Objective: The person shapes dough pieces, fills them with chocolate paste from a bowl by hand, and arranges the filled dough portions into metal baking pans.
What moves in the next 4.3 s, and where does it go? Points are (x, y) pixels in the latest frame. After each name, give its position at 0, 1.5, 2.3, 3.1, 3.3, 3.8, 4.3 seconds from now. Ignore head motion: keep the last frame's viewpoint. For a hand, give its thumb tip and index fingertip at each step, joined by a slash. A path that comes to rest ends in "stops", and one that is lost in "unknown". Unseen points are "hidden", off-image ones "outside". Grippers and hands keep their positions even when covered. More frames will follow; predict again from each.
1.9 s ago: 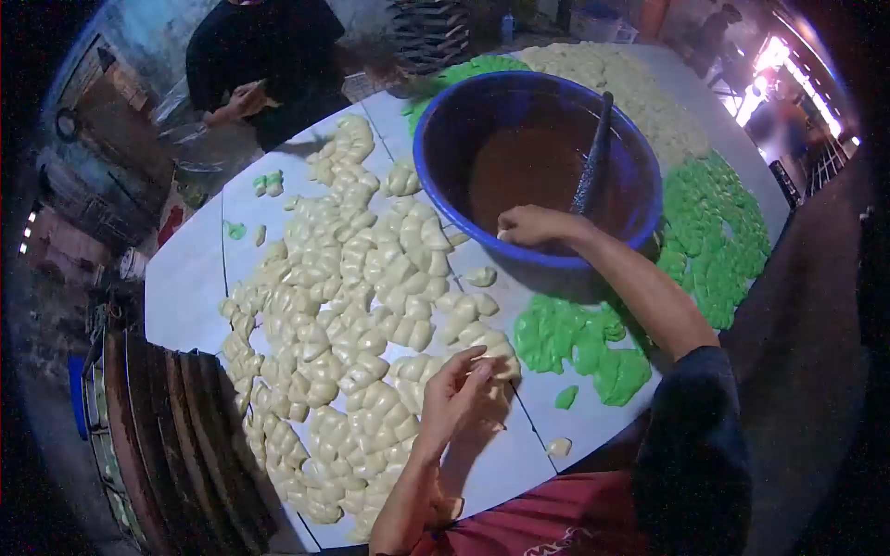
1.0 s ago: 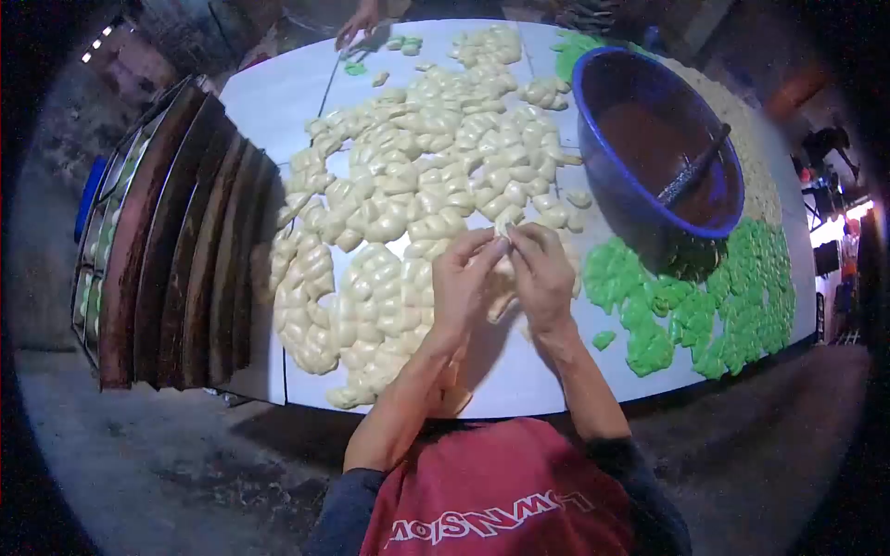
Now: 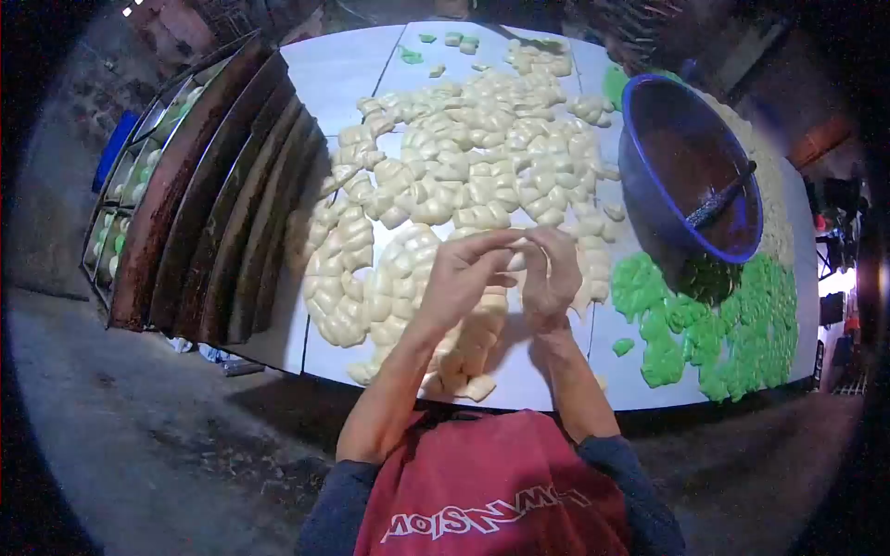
cream dough piece: (520, 250) hidden hidden (85, 186) hidden hidden hidden
left hand: (503, 252)/(516, 234) (113, 362)/(110, 355) (122, 335)/(122, 333) (174, 373)/(179, 363) (224, 394)/(236, 380) (490, 405)/(501, 372) (620, 379)/(625, 360)
right hand: (524, 247)/(533, 235) (125, 168)/(135, 159) (118, 188)/(126, 177) (98, 151)/(106, 134) (159, 141)/(190, 105) (643, 384)/(650, 378) (668, 407)/(668, 406)

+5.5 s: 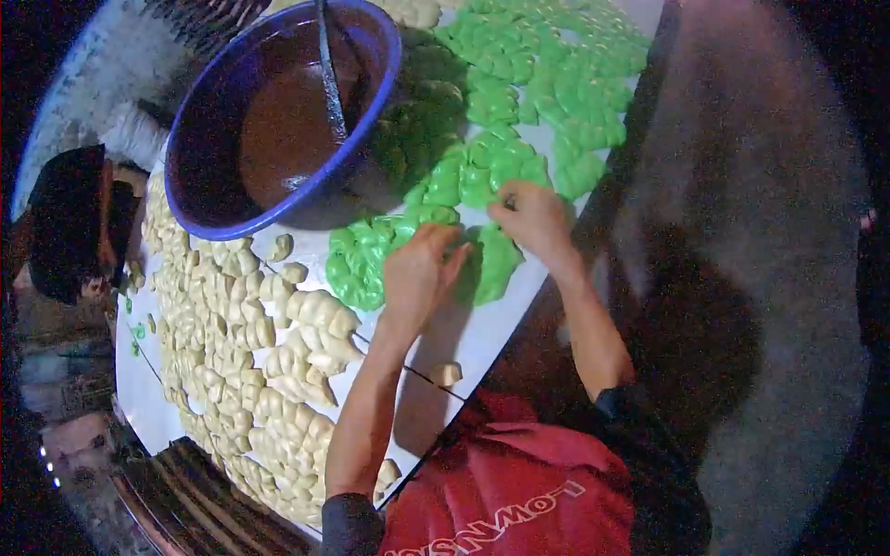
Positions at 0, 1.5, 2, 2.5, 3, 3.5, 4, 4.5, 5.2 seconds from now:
green dough piece: (509, 199) (532, 187) (447, 235) (262, 234) (284, 185) (203, 263) (240, 390) (232, 454) outside
left hand: (466, 249)/(456, 239) (499, 237)/(484, 173) (412, 275)/(382, 221) (318, 255)/(318, 228) (294, 368)/(297, 343) (220, 331)/(242, 301) (231, 411)/(234, 391) (212, 472)/(214, 450) outside
right hand: (496, 204)/(504, 199) (538, 202)/(530, 166) (435, 246)/(438, 224) (233, 218)/(238, 213) (282, 203)/(278, 197) (168, 245)/(175, 247) (253, 416)/(218, 396) (245, 471)/(224, 461) outside

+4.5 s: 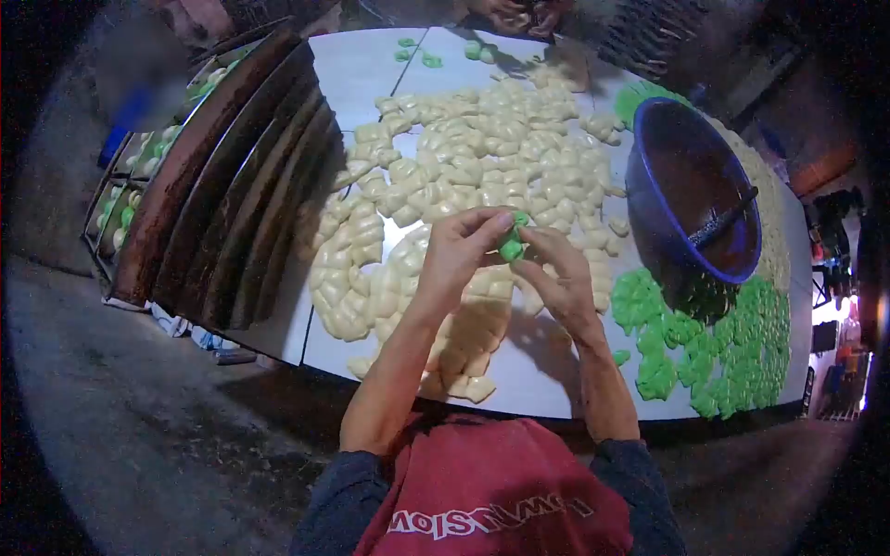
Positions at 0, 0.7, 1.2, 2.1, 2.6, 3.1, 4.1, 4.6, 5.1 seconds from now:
green dough piece: (513, 238) (302, 280) (66, 169) (103, 160) (120, 157) hidden hidden hidden hidden
cream dough piece: (478, 389) (478, 389) (478, 389) (478, 389) (478, 389) (478, 389) (478, 389) (510, 381) (563, 359)
left hand: (508, 218)/(513, 214) (261, 308)/(255, 277) (81, 173)/(92, 168) (120, 157)/(125, 157) (109, 165)/(116, 153) (116, 289)/(118, 252) (449, 351)/(456, 335) (477, 392)/(490, 361) (529, 386)/(536, 347)
right hand: (521, 262)/(520, 233) (279, 305)/(302, 257) (70, 165)/(77, 148) (145, 134)/(152, 127) (116, 124)/(121, 116) (485, 258)/(502, 228) (531, 371)/(544, 362) (504, 381)/(510, 360) (571, 369)/(573, 345)

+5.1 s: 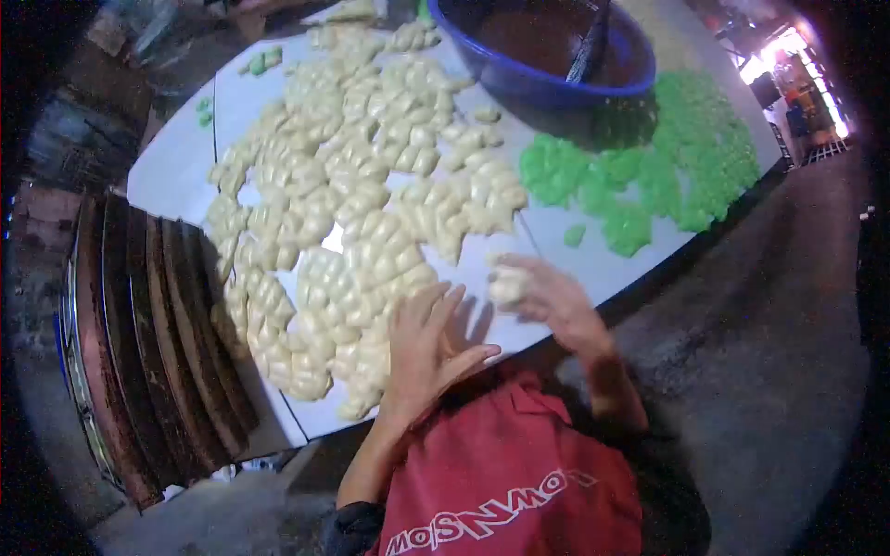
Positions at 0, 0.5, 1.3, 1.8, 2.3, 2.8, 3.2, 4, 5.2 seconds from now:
cream dough piece: (506, 286) (544, 239) (513, 74) (515, 47) (390, 210) (322, 266) (316, 281) (124, 302) hidden
left hand: (485, 340)/(464, 299) (567, 246)/(536, 188) (470, 219)/(465, 200) (484, 126)/(490, 123) (371, 215)/(375, 208) (287, 256)/(299, 245) (289, 289)/(291, 261) (181, 340)/(181, 312) (265, 385)/(270, 369)
right hand: (514, 298)/(502, 269) (553, 251)/(554, 226) (509, 84)/(508, 84) (512, 16)/(506, 24) (399, 228)/(383, 186) (332, 296)/(301, 256) (306, 273)/(296, 262) (121, 319)/(110, 303) (54, 319)/(60, 293)

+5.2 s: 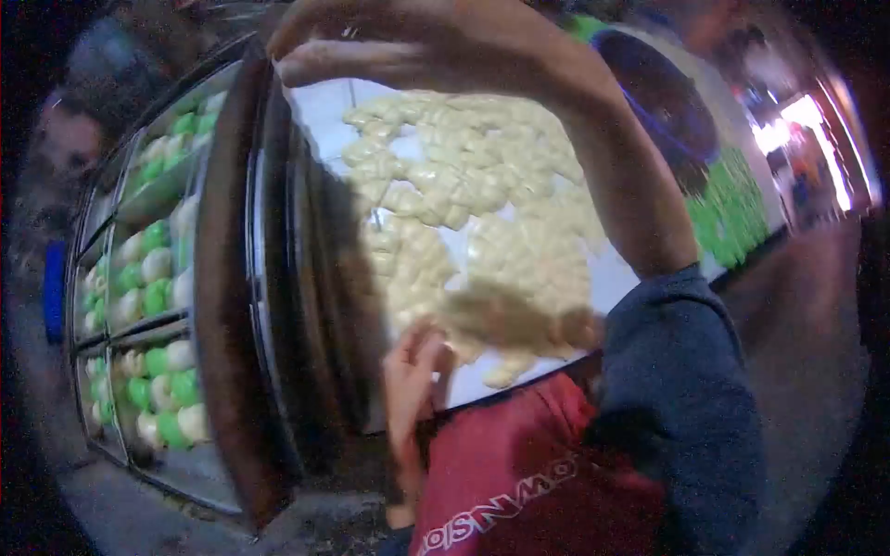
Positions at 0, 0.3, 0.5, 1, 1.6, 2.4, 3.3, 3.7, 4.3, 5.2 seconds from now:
cream dough piece: hidden (576, 329) (576, 329) (608, 308) (649, 291) (671, 219) (638, 131) (663, 117) (595, 173) (603, 196)
left hand: (435, 338)/(433, 323) (479, 331)/(470, 317) (545, 306)/(536, 290) (599, 318)/(603, 288) (597, 319)/(601, 303) (693, 219)/(666, 167) (655, 198)/(639, 189) (672, 163)/(660, 158) (618, 175)/(598, 170) (617, 205)/(608, 188)
right hand: (310, 67)/(320, 55) (605, 271)/(607, 262) (591, 320)/(597, 306) (621, 305)/(613, 295) (663, 282)/(658, 283) (680, 220)/(679, 205) (639, 135)/(632, 134) (675, 100)/(668, 100) (618, 188)/(620, 170) (617, 184)/(615, 186)

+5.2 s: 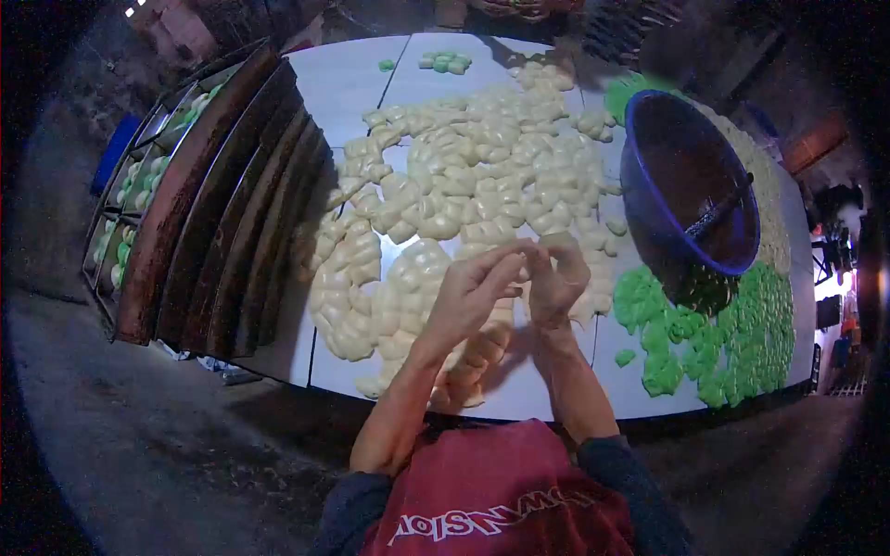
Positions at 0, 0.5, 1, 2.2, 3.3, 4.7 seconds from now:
cream dough piece: (530, 259) (364, 248) (137, 98) hidden hidden hidden
left hand: (517, 268)/(524, 248) (341, 230)/(352, 210) (342, 328)/(365, 311) (559, 364)/(562, 348) (698, 365)/(703, 357) (706, 365)/(711, 360)
right hand: (529, 246)/(534, 249) (375, 266)/(367, 239) (136, 94)/(141, 82) (632, 382)/(646, 375) (698, 377)/(708, 370) (705, 370)/(706, 368)

